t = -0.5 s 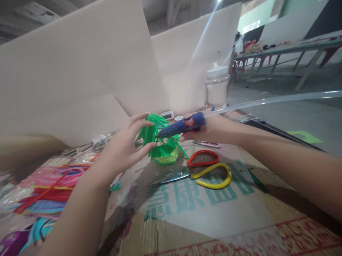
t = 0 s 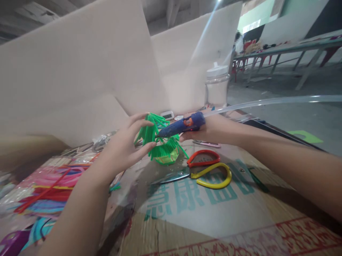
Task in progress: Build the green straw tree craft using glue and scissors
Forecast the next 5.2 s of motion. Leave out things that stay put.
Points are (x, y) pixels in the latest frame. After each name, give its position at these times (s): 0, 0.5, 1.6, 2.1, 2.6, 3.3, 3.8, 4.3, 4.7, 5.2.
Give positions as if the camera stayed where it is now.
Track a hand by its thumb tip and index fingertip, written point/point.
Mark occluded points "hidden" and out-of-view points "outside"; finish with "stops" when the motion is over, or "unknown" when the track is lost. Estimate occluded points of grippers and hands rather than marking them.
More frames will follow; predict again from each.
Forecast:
green straw tree craft: (162, 141) (162, 141) (159, 141) (159, 141) (157, 142) (158, 141) (159, 141) (158, 142) (154, 141) (154, 142)
blue hot glue gun: (183, 126) (182, 124) (169, 115) (172, 120) (156, 126) stops
left hand: (154, 142)/(154, 127) (155, 142)/(155, 127) (158, 142)/(155, 126) (158, 146)/(155, 127) (156, 144)/(156, 127) (155, 142)/(156, 125) (154, 141)/(156, 124) (158, 143)/(157, 125) (137, 129)/(141, 123) (146, 130)/(149, 116)
right hand: (178, 140)/(178, 129) (178, 139)/(179, 128) (177, 121)/(181, 121) (179, 127)/(182, 124) (188, 126)/(192, 128) (160, 135)/(164, 141) (160, 134)/(163, 139) (162, 130)/(166, 139) (166, 127)/(165, 130) (162, 142)/(171, 150)

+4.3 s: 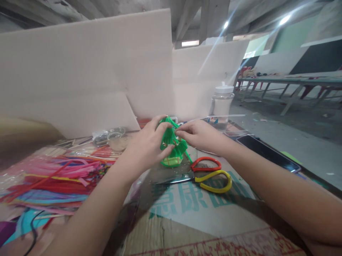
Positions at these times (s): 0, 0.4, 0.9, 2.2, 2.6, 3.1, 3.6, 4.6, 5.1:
green straw tree craft: (172, 144) (170, 142) (170, 144) (165, 143) stops
left hand: (172, 145)/(173, 128) (159, 129)/(161, 124) (166, 131)/(169, 119) (164, 130)/(162, 116) (164, 130)/(161, 116) (165, 131)/(163, 119) stops
right hand: (177, 134)/(178, 142) (181, 131)/(179, 134) (176, 144)/(182, 152) (168, 163)/(174, 168) (168, 148)/(169, 155) (169, 145)/(175, 149) (168, 163)/(172, 163) (193, 131)/(201, 138) (203, 145)/(207, 145)

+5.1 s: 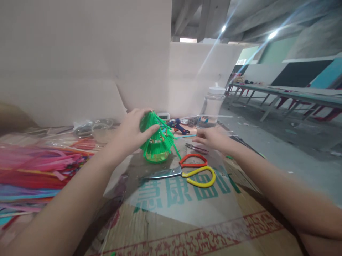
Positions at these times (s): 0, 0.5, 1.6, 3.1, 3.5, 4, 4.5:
green straw tree craft: (157, 139) (158, 139) (164, 143) (163, 141) (162, 138) (160, 139) (159, 139)
small pink thread snips: (196, 148) hidden (182, 150) (181, 156) (195, 145) stops
left hand: (158, 126)/(154, 113) (160, 126)/(157, 112) (170, 135)/(168, 118) (166, 131)/(166, 116) (160, 126)/(162, 110) (163, 133)/(159, 108) (160, 127)/(160, 110)

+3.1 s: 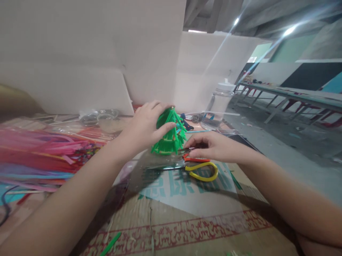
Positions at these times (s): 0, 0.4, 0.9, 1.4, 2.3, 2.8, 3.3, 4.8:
green straw tree craft: (169, 134) (168, 131) (166, 131) (165, 131) (163, 131) (164, 132) (172, 135) (172, 136)
small pink thread snips: (187, 149) (199, 140) (201, 139) (201, 139) (201, 125) (201, 118) (188, 132) (189, 133)
left hand: (174, 124)/(174, 109) (167, 119)/(171, 102) (170, 126)/(167, 101) (168, 119)/(168, 103) (164, 116)/(167, 104) (166, 117)/(168, 106) (175, 123)/(180, 111) (176, 124)/(181, 111)
right hand: (188, 156)/(185, 153) (200, 143)/(193, 139) (200, 136)/(196, 130) (197, 126)/(198, 131) unknown

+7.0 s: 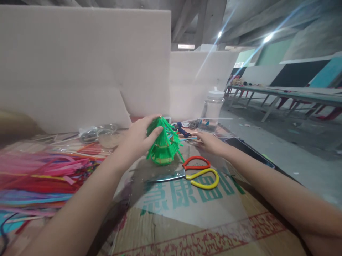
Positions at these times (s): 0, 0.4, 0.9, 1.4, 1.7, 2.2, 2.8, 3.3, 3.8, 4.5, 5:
long green pipe cleaner piece: (180, 154) (180, 154) (180, 154) (180, 154) (181, 155) (185, 136) (184, 127) (180, 146) (192, 150) stops
short green pipe cleaner piece: hidden hidden hidden hidden hidden hidden outside outside outside (143, 177) (171, 144)
left hand: (162, 129)/(162, 118) (162, 127)/(164, 119) (162, 128)/(161, 118) (159, 127)/(159, 118) (160, 127)/(161, 119) (162, 130)/(159, 117) (145, 123)/(146, 112) (150, 127)/(157, 128) (135, 117)/(139, 123) (144, 119)/(142, 129) (174, 135)/(173, 134)
right hand: (194, 141)/(189, 136) (187, 138)/(187, 140) (196, 130)/(196, 135) (199, 139)/(194, 137) (179, 150)/(181, 149) (184, 138)/(186, 140) (185, 134)/(186, 135) (181, 145)/(184, 150) (165, 185)/(165, 186) (155, 179)/(155, 178) (172, 150)/(174, 147)

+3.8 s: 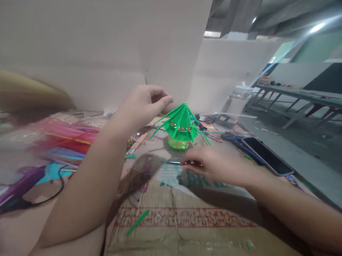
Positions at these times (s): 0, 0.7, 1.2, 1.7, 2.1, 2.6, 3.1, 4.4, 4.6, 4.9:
blue hot glue gun: (200, 122) (200, 122) (200, 122) (200, 122) (198, 121) (197, 119) (229, 106) (218, 116) stops
short green pipe cleaner piece: (138, 223) (174, 153) (203, 128) hidden hidden hidden hidden hidden hidden hidden
left hand: (171, 101)/(170, 107) (178, 103)/(171, 114) (204, 122)/(199, 122) (175, 97)/(175, 97) (192, 99)/(185, 101) (188, 112)/(183, 106) stops
right hand: (186, 166)/(184, 167) (180, 158)/(180, 158) (199, 136)/(201, 133) (209, 130)/(208, 130) (202, 125)/(202, 119) (195, 125)/(196, 124) (215, 117)/(213, 119) (207, 126)/(210, 125) (207, 126)/(212, 126) (206, 126)/(214, 126)

